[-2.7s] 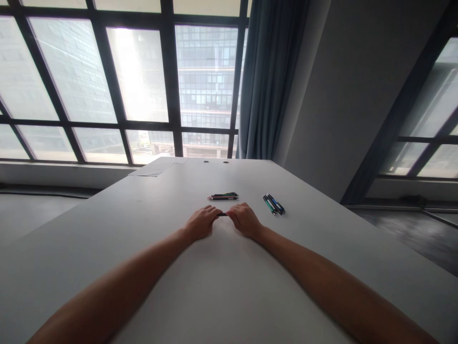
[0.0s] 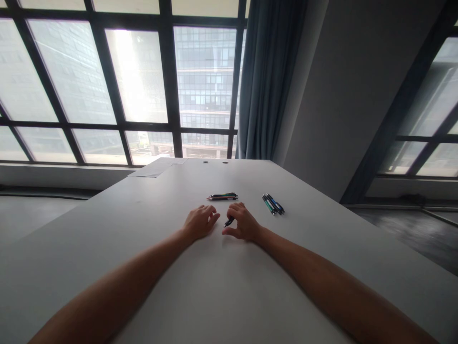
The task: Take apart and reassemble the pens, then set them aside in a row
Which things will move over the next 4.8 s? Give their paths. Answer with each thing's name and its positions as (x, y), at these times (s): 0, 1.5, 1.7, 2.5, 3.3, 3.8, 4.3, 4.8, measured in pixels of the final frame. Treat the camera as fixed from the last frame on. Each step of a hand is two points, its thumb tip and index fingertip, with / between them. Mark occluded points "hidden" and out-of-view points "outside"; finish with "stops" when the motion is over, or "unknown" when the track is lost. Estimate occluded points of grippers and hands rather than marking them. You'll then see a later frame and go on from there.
black pen with silver trim: (230, 221) hidden (250, 209) (252, 202) (231, 215) (231, 216) (264, 185) (282, 202)
left hand: (218, 214)/(216, 215) (217, 214)/(215, 218) (218, 214)/(215, 217) (218, 214)/(215, 218) (228, 235)/(236, 223) (227, 232)/(235, 225) (227, 232)/(232, 213) (226, 230)/(228, 220)

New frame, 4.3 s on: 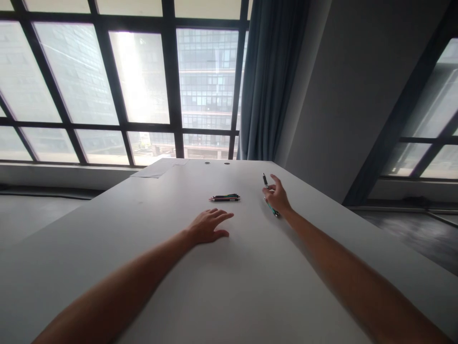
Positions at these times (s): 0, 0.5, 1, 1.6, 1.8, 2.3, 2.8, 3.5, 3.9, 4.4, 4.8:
black pen with silver trim: (267, 186) (284, 203) (287, 206) stops
black pen barrel: (225, 199) (225, 199) (225, 199) (225, 199) (224, 200) (225, 214) (225, 212) (223, 211) (222, 211) stops
left hand: (230, 234)/(234, 215) (229, 232)/(230, 221) (228, 230)/(229, 221) (223, 222)/(223, 222) (222, 221)/(222, 221) (214, 216)/(214, 217) (221, 214)/(220, 212) (218, 214)/(218, 214) (219, 213)/(221, 212) (221, 216)/(218, 216) (220, 215)/(217, 216)
right hand: (264, 189)/(268, 178) (283, 204)/(282, 202) (283, 201)/(282, 198) (238, 202)/(236, 200) (237, 203)/(236, 203) (239, 213)/(234, 212) (228, 215)/(227, 213) (232, 205)/(232, 206) (226, 208)/(225, 209) (227, 211)/(228, 222) (226, 212)/(227, 216)

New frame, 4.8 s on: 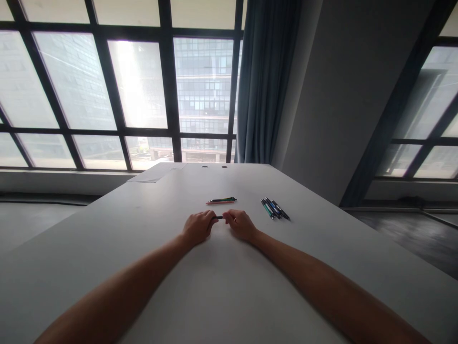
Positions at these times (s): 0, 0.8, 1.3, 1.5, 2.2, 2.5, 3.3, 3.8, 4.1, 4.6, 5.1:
black pen barrel: (217, 218) (217, 218) (217, 218) (217, 217) (214, 218) (213, 217) (214, 218) (213, 218) (212, 218) (208, 220) (207, 220)
right hand: (222, 216)/(224, 220) (222, 219)/(222, 217) (225, 217)/(223, 220) (223, 220)/(221, 218) (245, 209)/(244, 208) (244, 209)/(244, 209) (224, 219)/(222, 219) (236, 214)/(234, 214) (236, 215)/(234, 216) (226, 221)/(224, 221) (238, 212)/(236, 213)

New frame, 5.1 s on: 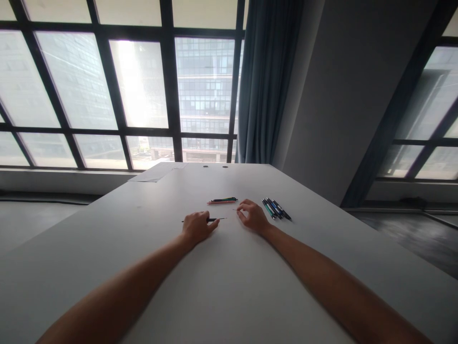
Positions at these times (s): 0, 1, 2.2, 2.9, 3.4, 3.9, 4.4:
thin pen refill: (222, 219) (222, 219) (243, 201) (239, 204) (238, 205) (235, 209) (235, 210)
right hand: (239, 212)/(237, 213) (243, 209)/(241, 209) (249, 203)/(248, 204) (248, 205)/(246, 206) (247, 206)/(246, 207) (246, 209)/(245, 211) (246, 212)/(245, 214)

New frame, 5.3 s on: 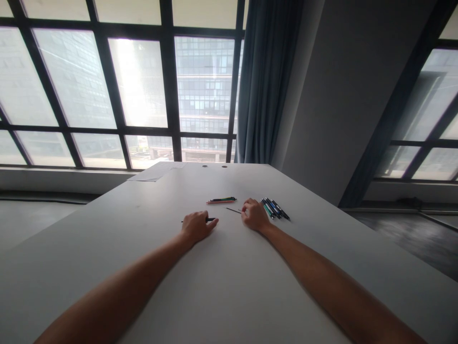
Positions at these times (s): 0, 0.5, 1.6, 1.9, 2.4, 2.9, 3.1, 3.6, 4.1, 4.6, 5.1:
black pen barrel: (208, 219) (217, 216) (221, 214) (219, 211) (219, 212) (236, 196) (233, 197) (225, 202) (218, 208) (217, 208) (200, 203)
left hand: (217, 219)/(207, 221) (216, 219)/(215, 221) (216, 215)/(213, 214) (215, 214)/(210, 213) (216, 215)/(208, 218) (214, 214)/(211, 212) (215, 214)/(211, 211) (214, 214)/(211, 206) (212, 215)/(212, 215) (209, 214)/(212, 213) (202, 201)/(204, 205)
right hand: (245, 212)/(244, 213) (223, 219)/(222, 218) (231, 216)/(229, 214) (231, 215)/(229, 214) (231, 214)/(227, 212) (237, 206)/(236, 204) (237, 207)/(235, 204) (235, 210)/(232, 208) (249, 192)/(247, 194) (247, 220)/(246, 221) (246, 208)/(240, 208)

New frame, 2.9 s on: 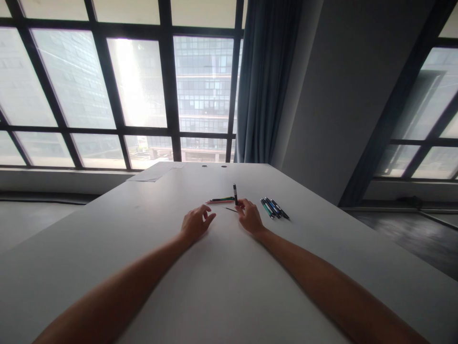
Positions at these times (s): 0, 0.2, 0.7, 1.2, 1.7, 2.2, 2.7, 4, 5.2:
black pen barrel: (235, 196) (232, 197) (225, 201) (217, 208) (216, 208) (199, 203) (201, 204) (215, 220) (216, 217)
left hand: (214, 214)/(210, 212) (214, 214)/(210, 211) (213, 214)/(210, 205) (211, 214)/(212, 214) (208, 214)/(211, 213) (201, 201)/(203, 205) (204, 203)/(205, 206) (205, 219)/(213, 216) (215, 218)/(214, 219)
right hand: (237, 206)/(235, 203) (236, 207)/(235, 204) (234, 210)/(231, 207) (248, 191)/(246, 194) (247, 220)/(246, 220) (245, 208)/(240, 207) (243, 208)/(241, 208) (229, 215)/(225, 212) (227, 217)/(229, 218)

